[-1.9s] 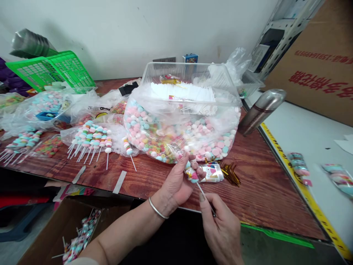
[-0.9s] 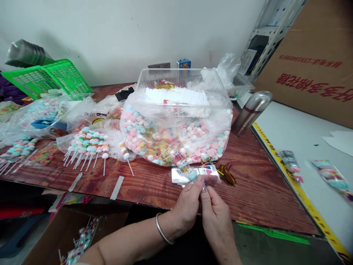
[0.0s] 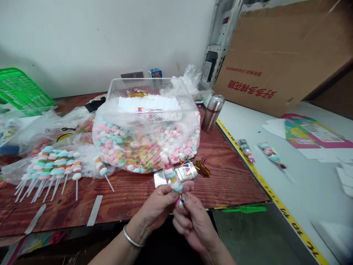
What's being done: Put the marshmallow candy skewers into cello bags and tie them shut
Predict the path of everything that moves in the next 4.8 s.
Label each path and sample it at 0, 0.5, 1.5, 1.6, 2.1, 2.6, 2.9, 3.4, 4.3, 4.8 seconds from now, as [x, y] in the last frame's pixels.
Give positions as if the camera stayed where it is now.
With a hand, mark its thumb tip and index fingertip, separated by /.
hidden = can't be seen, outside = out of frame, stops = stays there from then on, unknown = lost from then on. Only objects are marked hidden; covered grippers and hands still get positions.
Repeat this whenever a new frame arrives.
marshmallow skewer in cello bag: [173, 179] [153, 158] [188, 164] [187, 162] [184, 161] [183, 163] [187, 164] [186, 163] [176, 190] [120, 231]
gold twist tie: hidden [199, 168] [178, 169] [179, 170] [179, 172] [177, 172] [177, 175] [176, 173] [172, 210] hidden
left hand: [182, 193]/[187, 190] [161, 169]/[162, 170] [171, 173]/[177, 174] [172, 172]/[176, 172] [180, 168]/[179, 169] [179, 170]/[179, 170] [175, 176]/[181, 170] [174, 175]/[181, 168] [169, 176]/[190, 189] [116, 237]/[125, 237]
right hand: [182, 196]/[179, 207] [203, 174]/[200, 171] [187, 171]/[190, 181] [185, 171]/[188, 180] [181, 171]/[181, 176] [178, 174]/[177, 172] [178, 175]/[178, 175] [176, 174]/[176, 176] [181, 213]/[174, 210] [169, 189]/[167, 190]

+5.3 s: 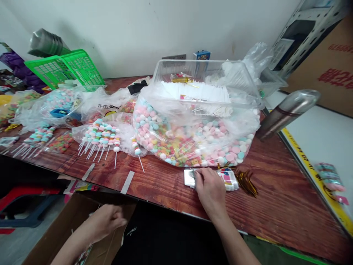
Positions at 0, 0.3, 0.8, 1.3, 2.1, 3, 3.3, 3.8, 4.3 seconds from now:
printed cello bag: [201, 177] [199, 181] [201, 179] [208, 183] [207, 183] [208, 180] [178, 172] [68, 180] [74, 173]
left hand: [135, 217]/[129, 224] [195, 170]/[195, 181] [195, 172]/[196, 175] [191, 169]/[189, 175] [197, 168]/[194, 171] [205, 174]/[202, 176] [170, 162]/[169, 169] [65, 174]/[71, 181] [71, 168]/[75, 175]
right hand: [199, 171]/[196, 174] [207, 175]/[204, 178] [209, 186]/[211, 177] [230, 181]/[220, 179] [234, 194]/[222, 203] [219, 192]/[216, 185] unknown

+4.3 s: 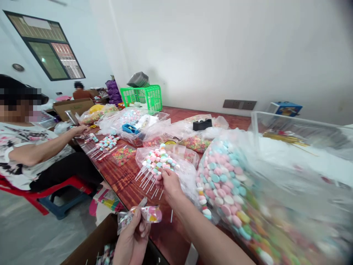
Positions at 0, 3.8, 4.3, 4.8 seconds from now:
printed cello bag: [140, 216] hidden outside hidden

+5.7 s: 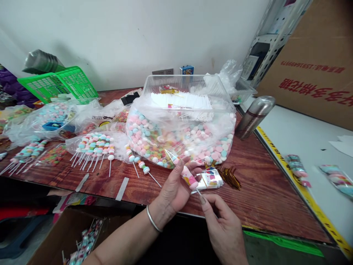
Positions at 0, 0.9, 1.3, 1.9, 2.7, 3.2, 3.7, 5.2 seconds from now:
printed cello bag: [183, 171] [185, 173] [186, 173] [187, 168] [190, 165] [196, 170] [207, 174] [176, 152]
pink, white and blue marshmallow skewer: [186, 175] [187, 176] [187, 175] [188, 171] [192, 168] [197, 172] [207, 176] [176, 154]
left hand: [185, 161]/[190, 161] [186, 159]/[190, 166] [188, 159]/[191, 165] [199, 170]/[202, 176] [208, 181]/[214, 183] [208, 187]/[213, 182] [212, 190]/[219, 187] [183, 165]/[185, 166]
right hand: [201, 198]/[199, 202] [200, 200]/[197, 205] [201, 200]/[200, 204] [201, 192]/[196, 191] [210, 190]/[203, 184] [209, 189]/[202, 184] [215, 195]/[207, 197] [242, 178]/[238, 181]

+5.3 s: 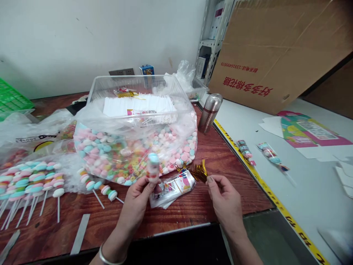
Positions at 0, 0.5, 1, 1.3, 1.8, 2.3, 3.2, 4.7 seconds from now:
printed cello bag: [153, 169] [193, 168] [192, 168] [192, 171] [197, 172] [196, 173] [199, 168] [194, 166]
pink, white and blue marshmallow skewer: [153, 170] [192, 169] [191, 169] [191, 171] [195, 173] [195, 173] [197, 169] [193, 169]
gold twist tie: [205, 173] [178, 174] [181, 178] [182, 177] [188, 179] [192, 185] [193, 184] [187, 183]
left hand: [157, 179]/[160, 182] [173, 178]/[178, 175] [174, 179]/[178, 171] [177, 180]/[181, 171] [183, 183]/[187, 174] [179, 182]/[185, 175] [181, 180]/[187, 173] [188, 181]/[190, 194]
right hand: [211, 178]/[209, 181] [182, 187]/[180, 189] [188, 186]/[185, 188] [193, 183]/[191, 184] [194, 182]/[192, 183] [209, 176]/[207, 178] [192, 187]/[197, 181] [192, 187]/[190, 182]

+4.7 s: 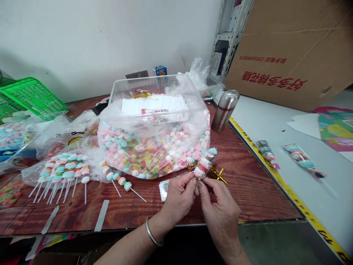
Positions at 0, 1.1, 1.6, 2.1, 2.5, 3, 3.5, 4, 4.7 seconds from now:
printed cello bag: [204, 164] [202, 206] [143, 249] hidden hidden hidden hidden hidden hidden
pink, white and blue marshmallow skewer: [203, 166] [201, 210] [143, 249] hidden hidden hidden hidden hidden hidden
gold twist tie: [197, 180] [195, 233] hidden hidden hidden hidden hidden hidden hidden
printed cello bag: hidden hidden hidden [175, 186] [177, 187] [175, 185] [169, 181] [172, 187] [162, 184]
left hand: [198, 178]/[200, 191] [163, 215]/[219, 212] [142, 241]/[151, 238] outside [171, 180]/[165, 191] [158, 181]/[163, 177] [170, 213]/[174, 186] [162, 179]/[162, 183] [155, 177]/[155, 178]
right hand: [201, 184]/[200, 179] [203, 244]/[199, 240] unknown

